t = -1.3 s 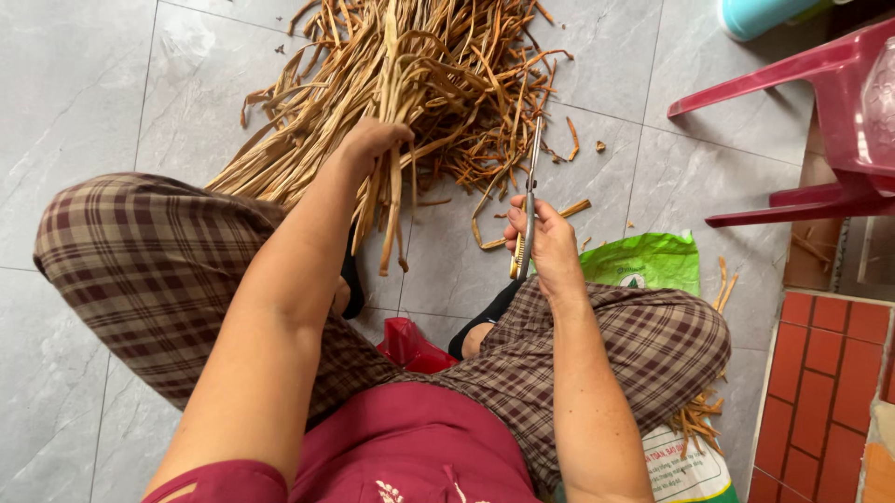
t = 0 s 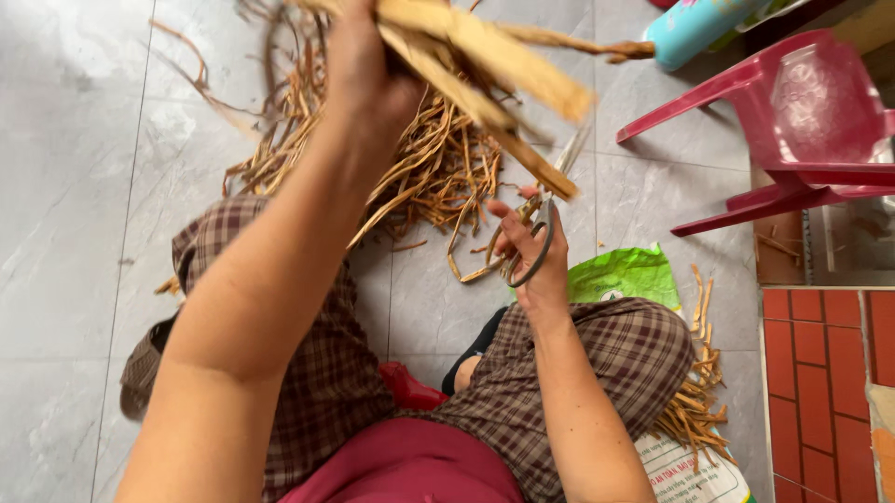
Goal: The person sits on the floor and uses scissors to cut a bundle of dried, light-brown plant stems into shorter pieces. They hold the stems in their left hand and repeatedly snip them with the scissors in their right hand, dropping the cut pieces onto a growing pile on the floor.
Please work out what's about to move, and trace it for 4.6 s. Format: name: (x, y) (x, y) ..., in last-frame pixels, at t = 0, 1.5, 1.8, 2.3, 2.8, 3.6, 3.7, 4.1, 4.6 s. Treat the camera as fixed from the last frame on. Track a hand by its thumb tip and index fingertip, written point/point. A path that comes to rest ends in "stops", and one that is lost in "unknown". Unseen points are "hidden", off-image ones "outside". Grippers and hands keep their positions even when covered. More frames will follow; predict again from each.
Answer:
metal scissors: (545, 200) (663, 138) (749, 187) (622, 153) (625, 157) (699, 157) (712, 159) (786, 174) (740, 168)
bundle of dried light-brown stems: hidden (520, 150) (505, 150) (533, 172) (533, 173) (542, 184) (541, 183) (534, 188) (513, 154)
right hand: (509, 224)/(520, 194) (630, 180)/(639, 149) (675, 185)/(710, 171) (567, 180)/(634, 143) (566, 182)/(631, 146) (621, 174)/(685, 154) (630, 172)/(696, 154) (698, 171)/(763, 164) (670, 183)/(704, 175)

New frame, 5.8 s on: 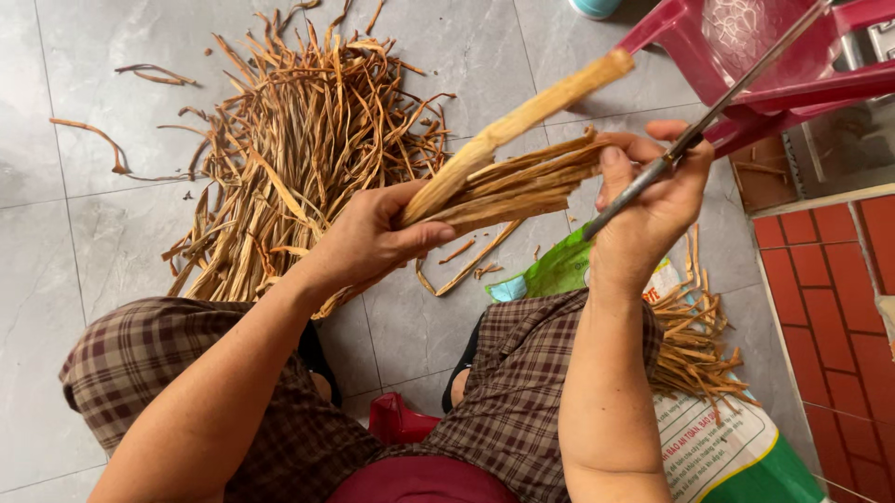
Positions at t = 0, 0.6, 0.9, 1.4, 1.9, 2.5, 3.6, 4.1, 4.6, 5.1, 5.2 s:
metal scissors: (674, 154) (648, 162) (623, 148) (652, 139) (562, 160) (511, 200) (542, 222) (559, 180) (531, 185) (560, 170) (556, 183)
bundle of dried light-brown stems: (445, 203) (409, 170) (430, 193) (444, 215) (414, 185) (452, 207) (409, 206) (366, 191) (383, 209) (367, 182) (362, 180)
left hand: (448, 230)/(451, 206) (420, 192)/(431, 182) (448, 223)/(449, 209) (453, 250)/(455, 221) (425, 203)/(425, 210) (467, 256)/(464, 204) (415, 248)/(430, 215) (381, 240)/(377, 245) (382, 258)/(372, 264) (382, 217)/(379, 219) (382, 203)/(382, 209)
right hand: (610, 148)/(657, 141) (594, 160)/(608, 149) (545, 169)/(594, 143) (566, 158)/(619, 138) (548, 173)/(539, 140) (462, 210)/(470, 177) (529, 244)/(534, 179) (538, 223)/(538, 156) (514, 239)/(512, 170) (529, 221)/(530, 170) (522, 240)/(523, 175)

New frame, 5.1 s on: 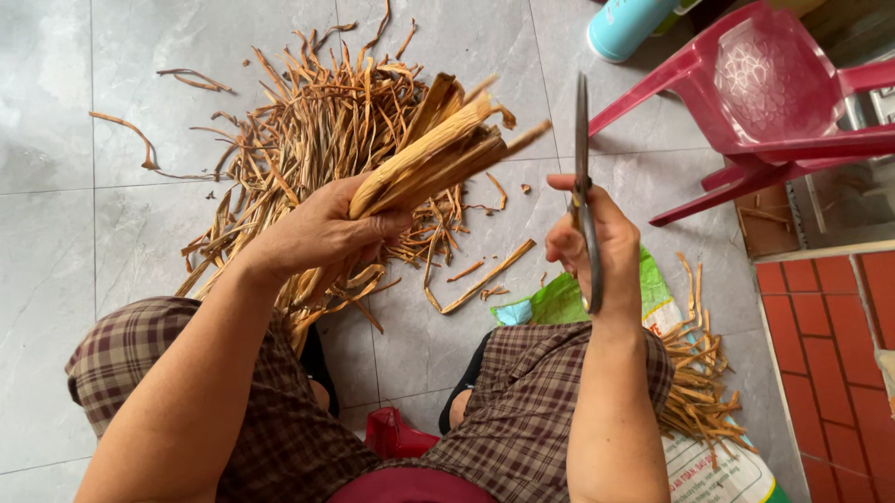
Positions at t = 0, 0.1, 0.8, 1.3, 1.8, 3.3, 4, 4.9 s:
metal scissors: (582, 189) (578, 201) (526, 209) (527, 216) (526, 209) (512, 210) (506, 213) (534, 204)
bundle of dried light-brown stems: (392, 189) (387, 186) (363, 171) (389, 199) (381, 180) (378, 179) (385, 182) (387, 187)
left hand: (404, 224)/(400, 225) (406, 210)/(403, 216) (393, 201)/(400, 192) (406, 230)/(404, 232) (406, 202)/(395, 221) (396, 176)/(399, 208) (413, 189)/(406, 210) (407, 203)/(402, 156)
right hand: (549, 236)/(551, 186) (542, 255)/(545, 192) (510, 259)/(505, 207) (511, 264)/(505, 216) (500, 252)/(503, 213) (480, 252)/(492, 210) (474, 255)/(491, 210) (514, 252)/(515, 198)

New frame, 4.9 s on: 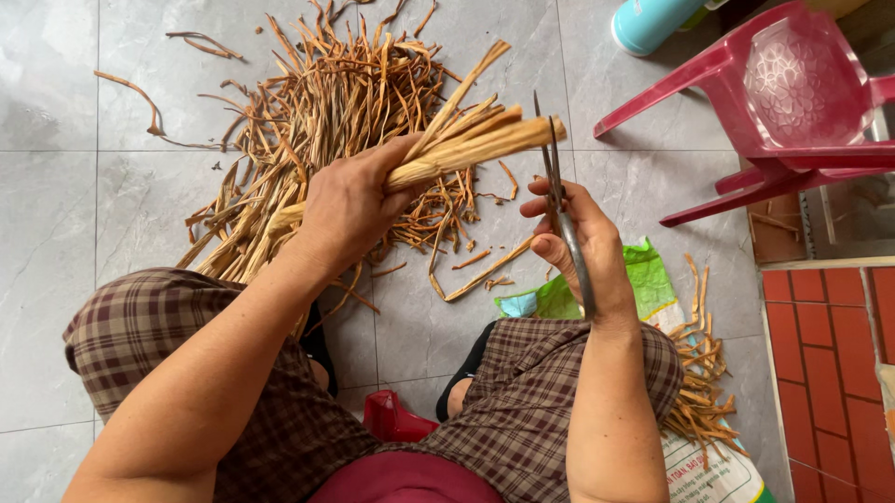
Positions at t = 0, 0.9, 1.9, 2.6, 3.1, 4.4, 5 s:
metal scissors: (557, 196) (548, 166) (621, 186) (590, 189) (545, 174) (474, 248) (412, 282)
bundle of dried light-brown stems: (406, 168) (442, 178) (426, 205) (451, 218) (461, 215) (380, 200) (310, 156)
left hand: (425, 185)/(423, 137) (464, 207)/(464, 176) (448, 243)/(459, 227) (456, 256)/(473, 245) (464, 245)/(478, 207) (362, 82)/(366, 102) (317, 52)/(321, 74)
right hand: (533, 243)/(535, 188) (506, 219)/(519, 166) (590, 215)/(591, 175) (519, 217)/(557, 181) (502, 249)/(519, 168) (444, 287)/(442, 245) (413, 333)/(403, 262)

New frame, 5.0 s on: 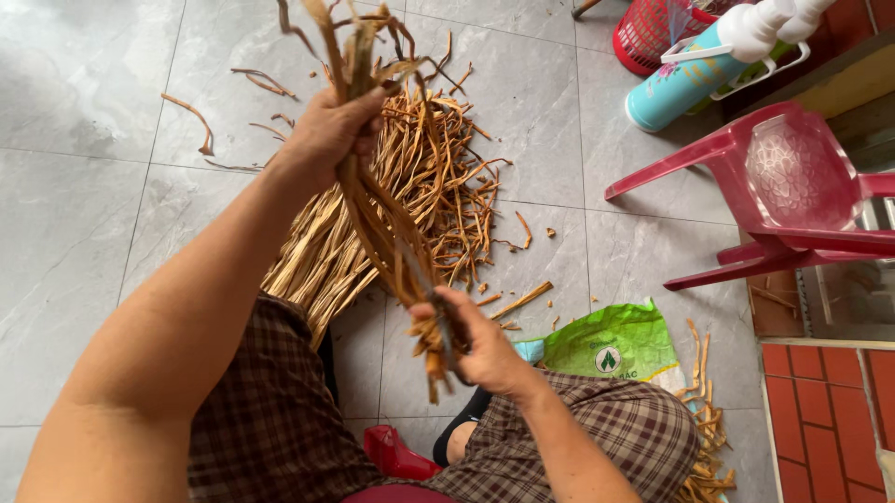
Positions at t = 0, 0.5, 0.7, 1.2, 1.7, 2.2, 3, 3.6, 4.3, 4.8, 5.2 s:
metal scissors: (438, 307) (561, 236) (517, 242) (541, 239) (505, 256) (500, 254) (517, 251) (525, 254) (516, 252) (576, 241) (485, 256)
bundle of dried light-brown stems: (361, 182) (340, 148) (373, 165) (408, 195) (409, 198) (415, 212) (405, 178) (416, 183) (417, 192) (371, 167) (354, 159)
left hand: (380, 93)/(380, 111) (379, 95)/(376, 113) (421, 142)/(426, 150) (458, 167)/(468, 197) (453, 183)/(447, 192) (463, 213)/(473, 192) (447, 185)/(459, 154) (448, 192)/(463, 179) (456, 211)/(475, 198) (424, 143)/(438, 122) (397, 106)/(410, 104)
right hand: (433, 358)/(432, 288) (543, 276)/(544, 222) (518, 290)/(504, 232) (529, 275)/(523, 235) (491, 302)/(492, 249) (482, 297)/(493, 247) (496, 294)/(510, 246) (504, 296)/(519, 249) (492, 293)/(513, 243) (557, 265)/(548, 234) (486, 284)/(468, 261)

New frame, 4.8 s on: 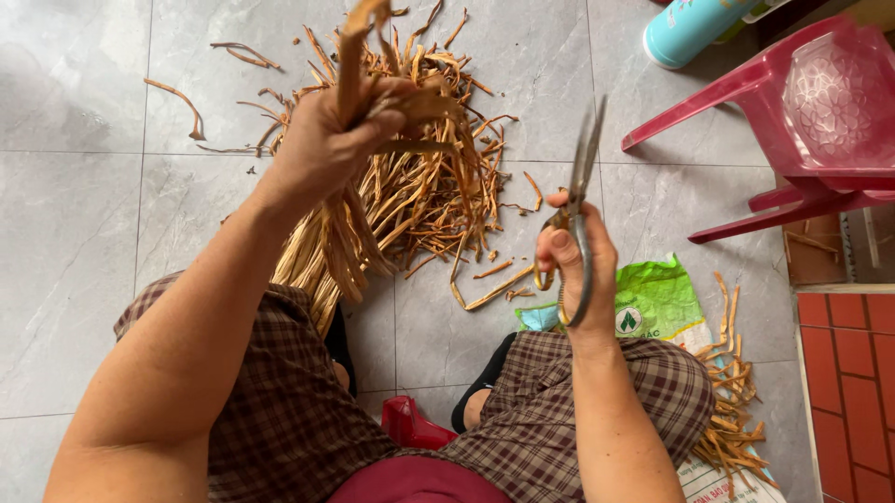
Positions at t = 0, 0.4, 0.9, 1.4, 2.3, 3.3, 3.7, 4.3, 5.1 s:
metal scissors: (573, 210) (479, 232) (514, 212) (546, 209) (501, 201) (549, 191) (537, 193) (494, 210) (504, 204)
bundle of dried light-brown stems: (347, 147) (328, 139) (339, 149) (324, 141) (321, 144) (291, 141) (288, 135) (276, 128) (279, 132)
left hand: (400, 115)/(414, 90) (366, 77)/(382, 73) (390, 95)/(404, 90) (364, 74)/(378, 71) (358, 73)/(373, 78) (330, 69)/(344, 70) (328, 66)/(336, 82) (299, 46)/(310, 69) (310, 51)/(321, 66)
right hand: (552, 237)/(544, 204) (479, 262)/(463, 238) (505, 228)/(491, 208) (542, 220)/(518, 214) (509, 211)/(482, 203) (552, 206)/(527, 195) (542, 208)/(516, 199) (515, 221)/(476, 221) (525, 216)/(483, 212)

